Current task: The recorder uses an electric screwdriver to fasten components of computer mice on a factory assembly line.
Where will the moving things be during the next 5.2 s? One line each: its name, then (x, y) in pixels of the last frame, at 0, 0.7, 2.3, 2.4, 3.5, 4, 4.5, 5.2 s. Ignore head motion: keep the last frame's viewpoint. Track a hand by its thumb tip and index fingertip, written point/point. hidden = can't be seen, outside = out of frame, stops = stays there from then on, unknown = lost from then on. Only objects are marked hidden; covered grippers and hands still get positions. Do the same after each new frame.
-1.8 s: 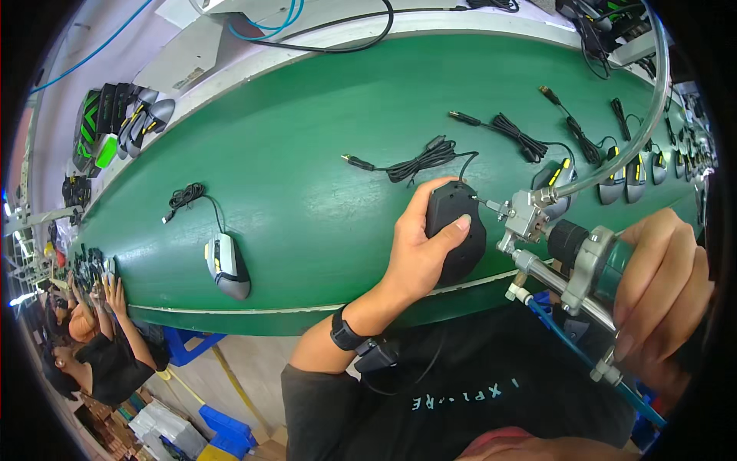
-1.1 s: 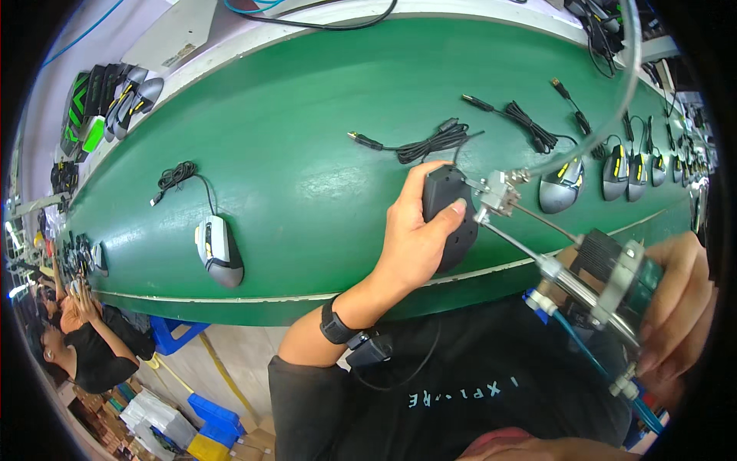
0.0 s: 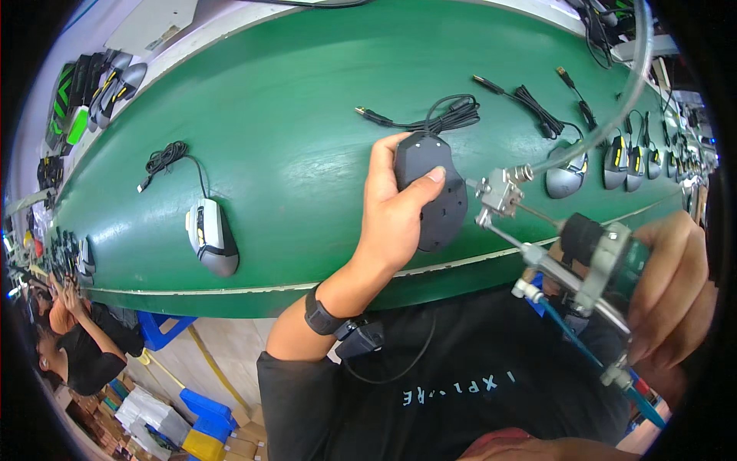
green electric screwdriver: (610, 260) (575, 272) (570, 309) (569, 310) (574, 375) (506, 330) (496, 330) (568, 365)
grey and black wired mouse: (432, 191) (422, 189) (408, 197) (407, 197) (385, 198) (372, 194) (372, 198) (351, 183)
left hand: (440, 168)/(421, 137) (428, 167)/(410, 135) (374, 158)/(402, 138) (372, 158)/(397, 137) (404, 230)/(412, 206) (338, 166)/(359, 124) (340, 175)/(359, 130) (305, 159)/(326, 122)
right hand: (640, 347)/(643, 361) (639, 376)/(640, 384) (610, 404)/(615, 417) (609, 403)/(616, 415) unknown

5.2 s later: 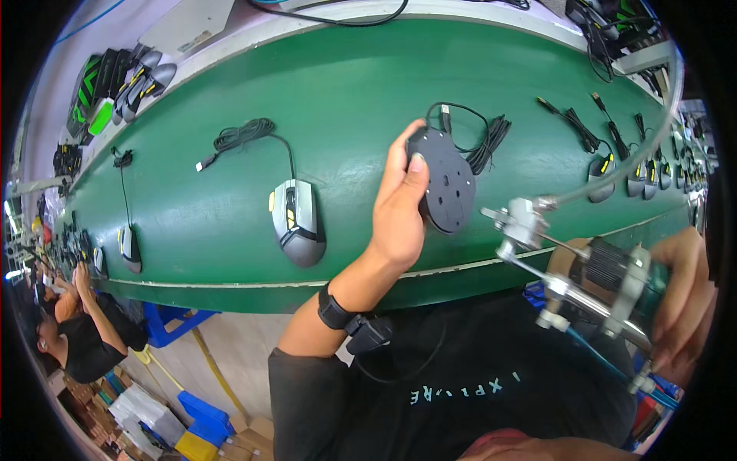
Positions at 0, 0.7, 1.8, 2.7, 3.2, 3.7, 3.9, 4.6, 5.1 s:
green electric screwdriver: (631, 282) (564, 290) hidden hidden (697, 197) (645, 261) (633, 277) (642, 274) (589, 248)
grey and black wired mouse: (442, 180) (427, 184) hidden (560, 167) stops
grey and black wired mouse: (297, 221) (297, 221) (297, 221) (309, 199) (409, 193) (465, 215) (469, 222) (462, 213) (465, 220)
left hand: (412, 154)/(417, 126) (394, 161)/(403, 127) (407, 175)/(400, 131) (324, 180)/(308, 161) (411, 160)/(413, 144) (475, 198)/(467, 162) (480, 205)/(475, 173) (470, 196)/(463, 168) (478, 207)/(470, 174)
right hand: (652, 349)/(653, 364) (635, 370)/(629, 369) unknown

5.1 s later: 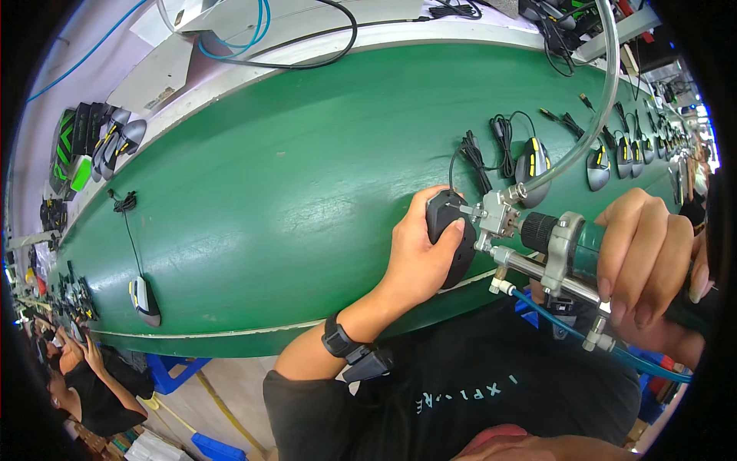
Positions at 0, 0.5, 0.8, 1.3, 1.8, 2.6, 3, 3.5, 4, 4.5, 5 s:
green electric screwdriver: (576, 244) (621, 255) (572, 254) (571, 255) (567, 252) (556, 266) (582, 271) (593, 265) (600, 256) (601, 237) (592, 268)
grey and black wired mouse: (451, 236) (427, 214) (419, 213) (416, 214) (414, 217) (419, 216) (438, 212) (421, 213) (434, 202) stops
left hand: (464, 222)/(452, 190) (422, 189)/(420, 171) (401, 181)/(411, 164) (404, 181)/(416, 165) (407, 180)/(418, 165) (398, 177)/(426, 163) (410, 176)/(437, 162) (397, 173)/(414, 156) (387, 169)/(413, 158) (397, 169)/(422, 161) (399, 171)/(423, 164)

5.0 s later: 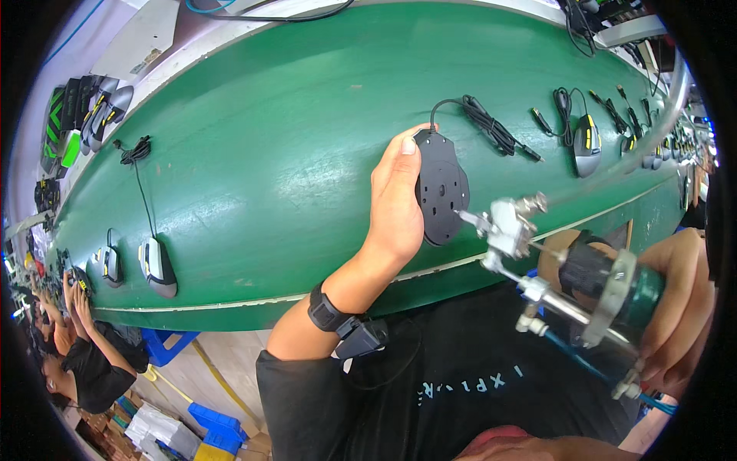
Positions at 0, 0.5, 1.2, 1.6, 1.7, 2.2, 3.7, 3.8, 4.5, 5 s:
green electric screwdriver: (620, 286) (589, 274) (594, 276) (586, 276) (588, 277) (574, 277) hidden hidden hidden hidden
grey and black wired mouse: (440, 187) (438, 194) (422, 173) (421, 176) (421, 176) (426, 176) (535, 151) stops
left hand: (402, 139)/(432, 132) (414, 147)/(442, 136) (373, 134)/(409, 117) (372, 134)/(411, 116) (371, 134)/(411, 116) (377, 134)/(411, 116) outside outside outside outside
right hand: (666, 338)/(663, 357) (653, 370)/(658, 362) (661, 348)/(656, 362) (663, 344)/(652, 369) (664, 345)/(653, 368) (657, 373)/(662, 348) unknown

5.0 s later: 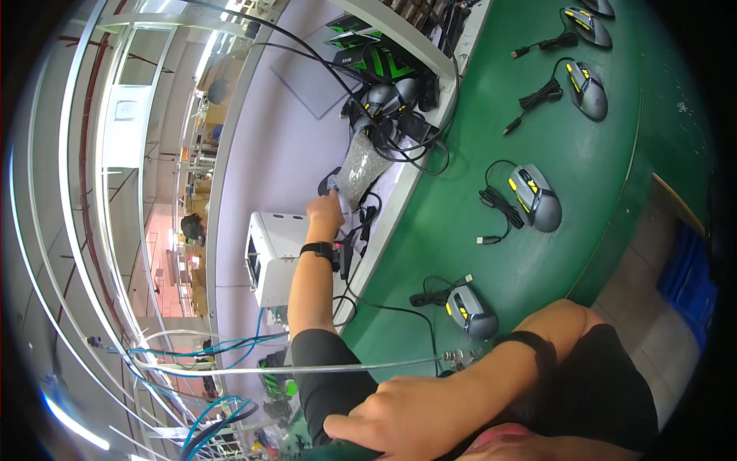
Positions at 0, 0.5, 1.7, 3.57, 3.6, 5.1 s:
green electric screwdriver: (322, 453) (306, 443) (347, 441) (399, 401) (397, 401) (401, 418)
grey and black wired mouse: (340, 205) (326, 317) (374, 397) (451, 372) (450, 372) (423, 377)
left hand: (345, 220)/(333, 201) (339, 307)/(323, 304) (382, 397)/(365, 387) (445, 361)/(441, 347) (445, 362)/(441, 347) (430, 378)/(423, 373)
right hand: outside/(364, 425) (340, 457)/(339, 421) outside/(347, 421) (365, 447)/(371, 454) (364, 446)/(369, 452) (374, 456)/outside

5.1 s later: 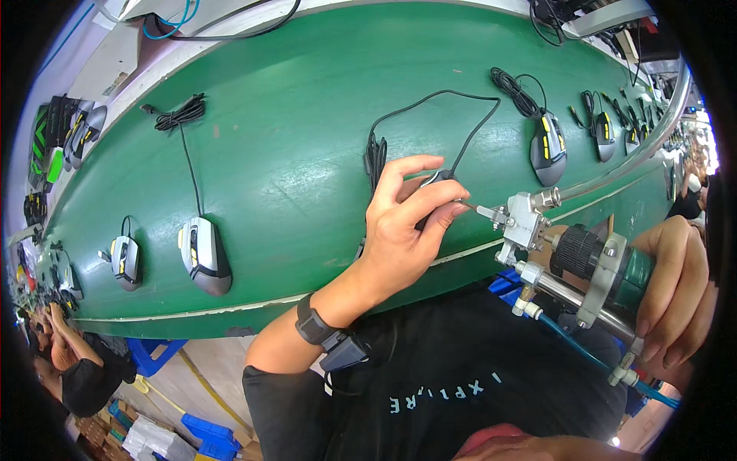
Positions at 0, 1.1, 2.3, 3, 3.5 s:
green electric screwdriver: (613, 267) (601, 299) (590, 297) (532, 316) (548, 307)
grey and black wired mouse: (435, 198) (427, 240) (413, 228) (354, 227) (341, 228)
left hand: (456, 205)/(461, 190) (443, 235)/(452, 228) (411, 219)/(399, 175) (345, 195)/(355, 158) (334, 197)/(346, 161)
right hand: (652, 338)/(662, 352) (647, 392)/(653, 384) (636, 400)/(649, 386) (613, 450)/(615, 449) unknown

